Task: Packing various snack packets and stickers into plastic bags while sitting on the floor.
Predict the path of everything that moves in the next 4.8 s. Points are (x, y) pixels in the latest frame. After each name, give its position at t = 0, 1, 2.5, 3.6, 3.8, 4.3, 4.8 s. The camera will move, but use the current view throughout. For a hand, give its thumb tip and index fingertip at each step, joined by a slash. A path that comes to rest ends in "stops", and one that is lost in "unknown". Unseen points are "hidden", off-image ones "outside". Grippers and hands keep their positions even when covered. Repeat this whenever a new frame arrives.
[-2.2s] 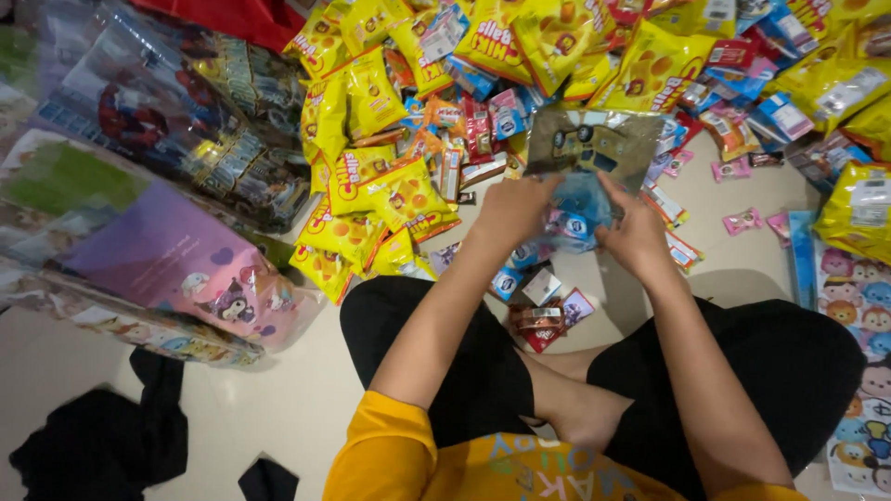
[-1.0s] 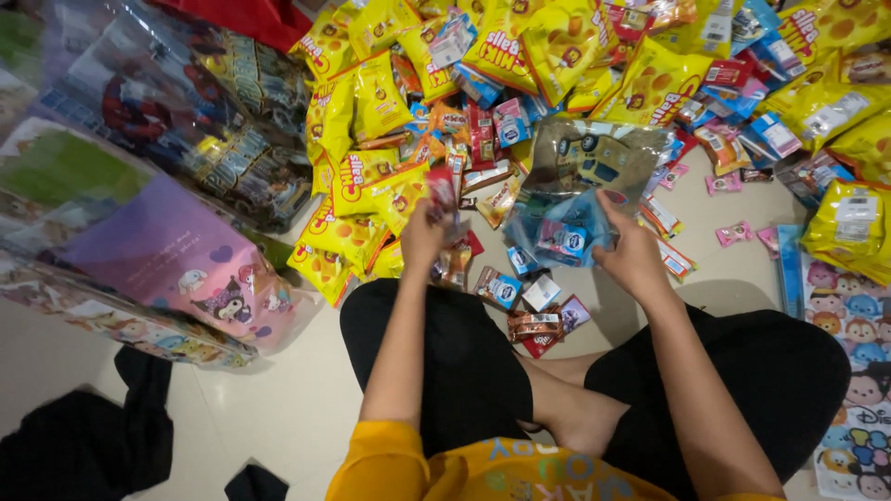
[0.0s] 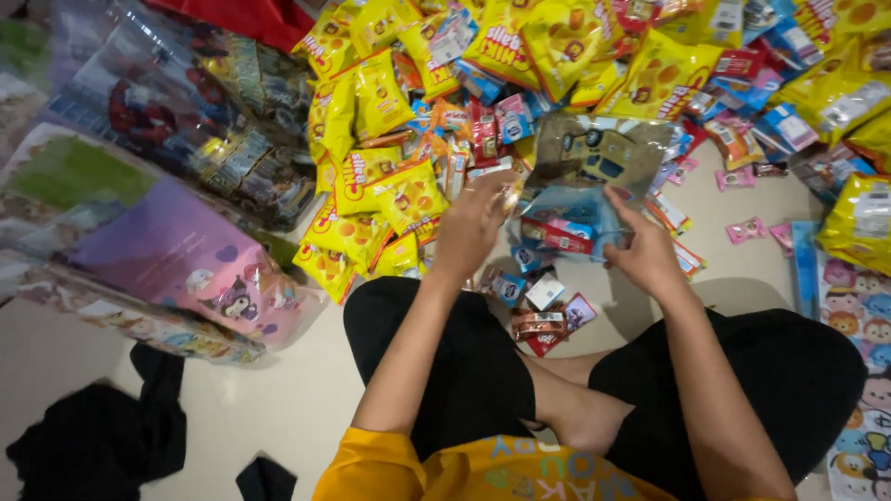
orange and white snack packet: (466, 261) (479, 259) (556, 234) hidden hidden hidden hidden
red and gold snack packet: hidden hidden hidden (579, 229) (571, 239) (559, 235) (562, 234)
left hand: (506, 201)/(513, 182) (481, 276)/(460, 249) (476, 185)/(464, 161) (564, 237)/(570, 220) (554, 226)/(557, 231) (409, 211)/(365, 203) (421, 215)/(394, 214)

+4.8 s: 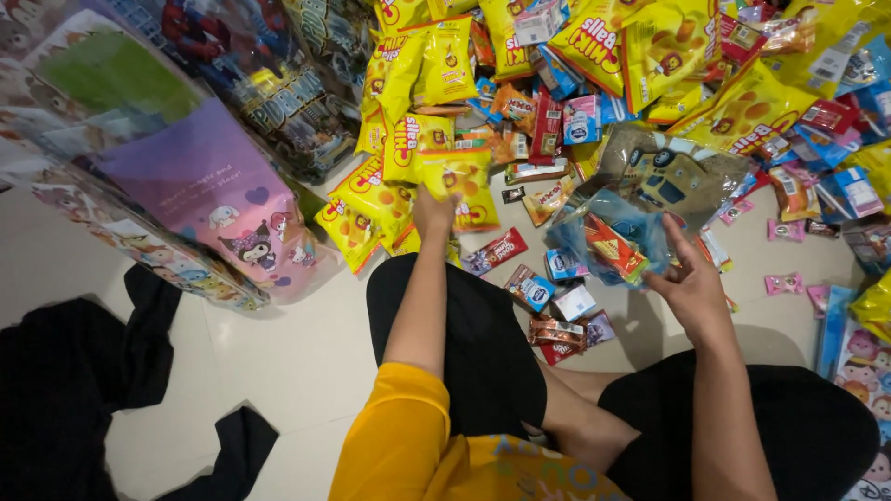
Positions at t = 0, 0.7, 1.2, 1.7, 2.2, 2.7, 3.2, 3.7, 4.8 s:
Tayo plastic gift bag: (645, 203) (647, 202) (652, 203) (646, 197) (648, 197) (647, 206) (665, 201) (677, 204) (646, 197)
yellow Chiki Balls packet: (458, 188) (377, 134) stops
red and gold snack packet: (614, 248) (618, 245) (617, 243) (621, 244) (620, 243) (617, 245) (632, 243) (635, 246) (611, 245)
brown and white wafer bar: (536, 171) (536, 171) (536, 171) (541, 164) (510, 197) (553, 204) (506, 205) stops
orange snack packet: (492, 149) (492, 149) (492, 149) (492, 149) (463, 179) (458, 196) stops
long red wafer packet: (546, 129) (546, 129) (546, 129) (546, 129) (520, 151) stops
left hand: (460, 196)/(431, 188) (464, 190)/(470, 186) (501, 218)/(509, 203) (545, 187)/(554, 159) (512, 213)/(526, 192) (592, 218)/(579, 196) (605, 222)/(601, 216) (592, 229)/(616, 210) (577, 214)/(590, 196)
right hand: (650, 282)/(669, 221) (645, 272)/(663, 212) (646, 271)/(665, 209) (655, 274)/(673, 215) (648, 277)/(666, 218) (648, 276)/(663, 223) (661, 269)/(675, 219) (774, 282)/(779, 260) (651, 276)/(633, 244)

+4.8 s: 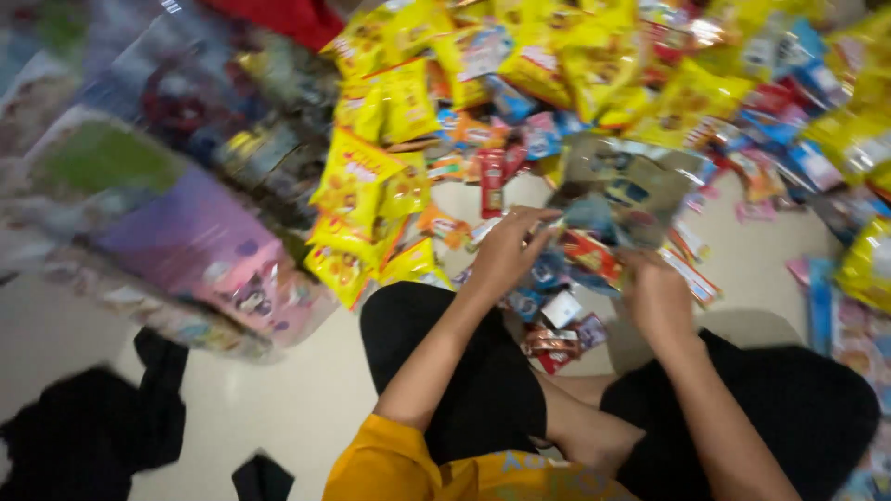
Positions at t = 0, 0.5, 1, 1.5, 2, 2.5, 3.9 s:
Tayo plastic gift bag: (615, 209) (603, 217) (602, 220) (603, 242) (628, 192) (613, 202) (446, 146)
yellow Chiki Balls packet: (355, 177) (370, 188) (433, 186) (649, 183) (613, 236) (598, 229) hidden
left hand: (552, 233)/(561, 215) (361, 194)/(331, 167) (434, 198)/(421, 165) (626, 210)/(620, 172) (591, 240)/(566, 216) (529, 246)/(531, 238) unknown
right hand: (635, 282)/(613, 254) (647, 279)/(623, 249) (647, 278)/(623, 244) (630, 268)/(632, 238) (617, 274)/(630, 250) (629, 263)/(641, 229) (501, 294)/(485, 327)

